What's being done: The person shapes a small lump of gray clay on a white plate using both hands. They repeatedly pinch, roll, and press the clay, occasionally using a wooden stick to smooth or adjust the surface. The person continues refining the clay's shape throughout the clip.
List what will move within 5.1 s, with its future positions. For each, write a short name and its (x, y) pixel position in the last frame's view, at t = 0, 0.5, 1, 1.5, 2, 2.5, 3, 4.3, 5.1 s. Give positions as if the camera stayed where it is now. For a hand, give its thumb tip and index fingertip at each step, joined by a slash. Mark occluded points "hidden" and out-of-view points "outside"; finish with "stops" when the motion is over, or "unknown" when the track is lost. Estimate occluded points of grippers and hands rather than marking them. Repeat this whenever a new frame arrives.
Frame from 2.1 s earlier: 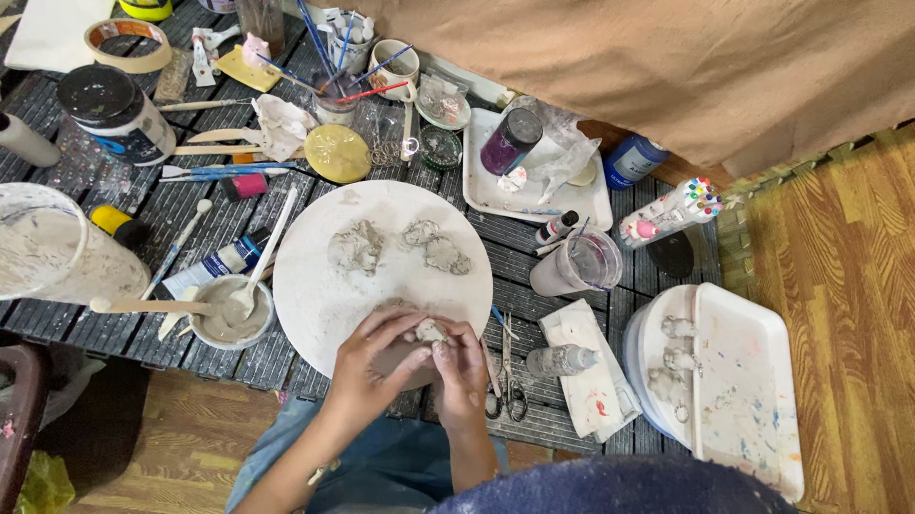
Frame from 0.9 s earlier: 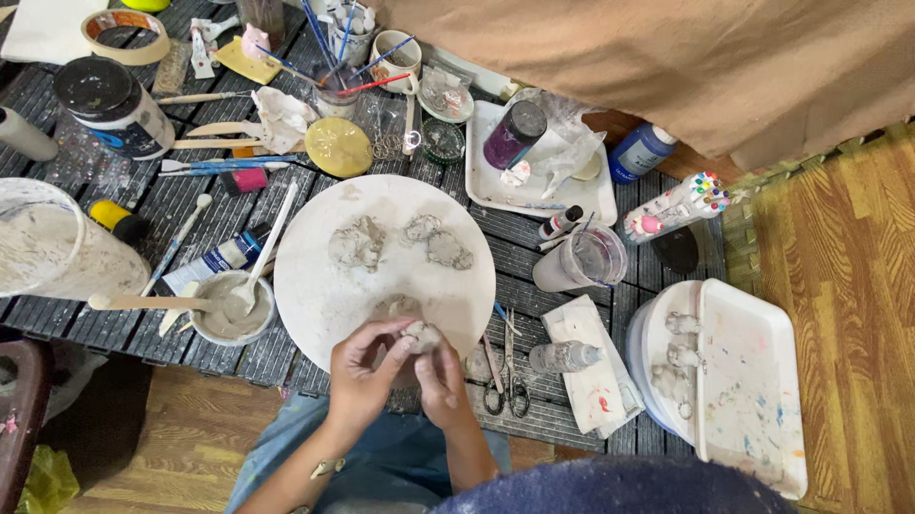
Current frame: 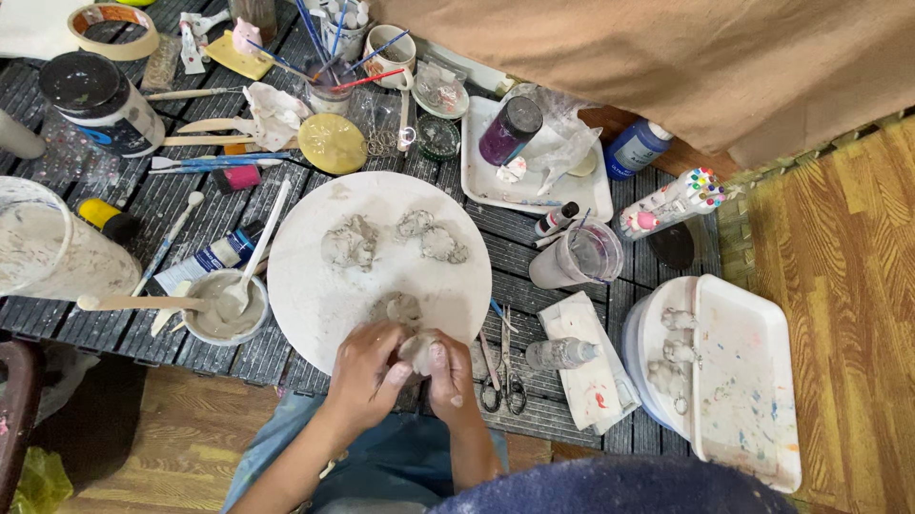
hand-shaped gray clay lump: (419, 350) (416, 352) (411, 359) (411, 368) (414, 354) (420, 355) (427, 363) (430, 356) (419, 343)
left hand: (414, 361)/(406, 343) (415, 367)/(416, 372) (410, 353)/(408, 362) (410, 344)/(395, 349) (418, 359)/(412, 348) (394, 345)/(400, 355) (427, 388)/(413, 378) (411, 356)/(410, 344) (400, 341)/(394, 334)
right hand: (434, 344)/(411, 350) (433, 362)/(415, 352) (423, 370)/(407, 364) (413, 370)/(398, 380) (434, 343)/(410, 351) (427, 362)/(409, 358) (442, 361)/(417, 364) (438, 353)/(438, 341) (417, 351)/(413, 336)

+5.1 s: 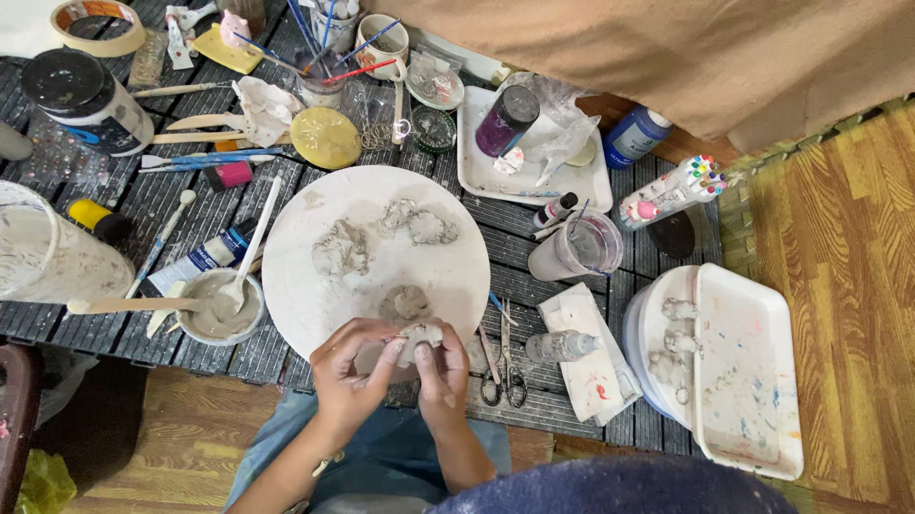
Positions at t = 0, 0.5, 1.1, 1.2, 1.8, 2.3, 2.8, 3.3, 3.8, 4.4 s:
hand-shaped gray clay lump: (419, 338) (403, 339) (405, 350) (404, 352) (400, 354) (420, 344) (421, 311) (395, 311) stops
left hand: (399, 337)/(394, 329) (391, 328)/(387, 317) (390, 357)/(387, 349) (395, 354)/(387, 349) (398, 351)/(389, 348) (407, 358)/(410, 337) (363, 321)/(361, 303) (376, 336)/(361, 308) (393, 335)/(379, 293) (394, 336)/(383, 298)
right hand: (417, 346)/(413, 331) (401, 353)/(405, 339) (416, 349)/(415, 347) (416, 352)/(416, 350) (409, 357)/(409, 351) (430, 348)/(430, 342) (441, 314)/(445, 301) (409, 303)/(418, 291) (403, 302)/(405, 286) (407, 299)/(410, 288)

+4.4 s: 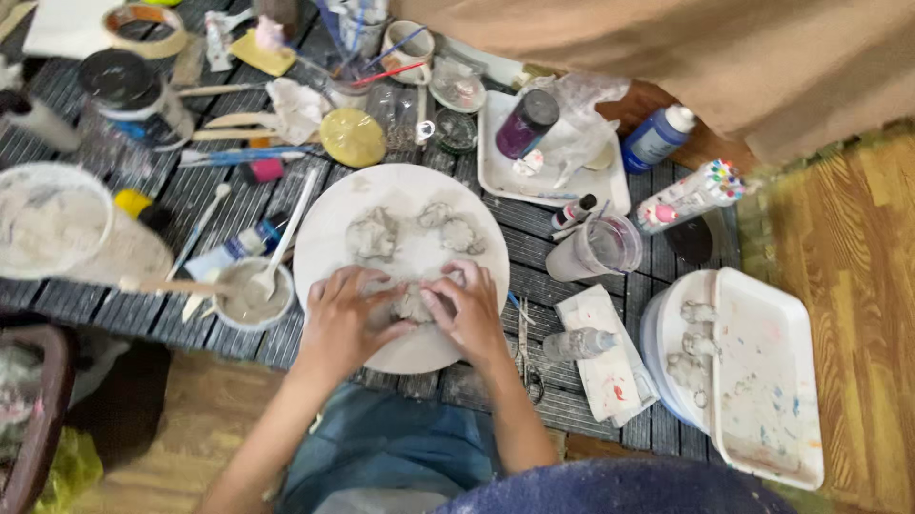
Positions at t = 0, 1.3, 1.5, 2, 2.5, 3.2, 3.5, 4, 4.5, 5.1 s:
left hand: (411, 330)/(401, 292) (402, 334)/(391, 294) (400, 333)/(392, 296) (406, 335)/(394, 318) (399, 335)/(395, 316) (414, 347)/(398, 311) (411, 363)/(404, 294) (410, 335)/(390, 281) (405, 322)/(375, 284) (407, 323)/(381, 284)
right hand: (424, 294)/(426, 284) (436, 322)/(437, 313) (434, 322)/(434, 307) (436, 321)/(442, 319) (427, 338)/(426, 309) (425, 329)/(421, 307) (429, 340)/(424, 321) (442, 323)/(434, 295) (395, 355)/(421, 338) (399, 354)/(418, 326)

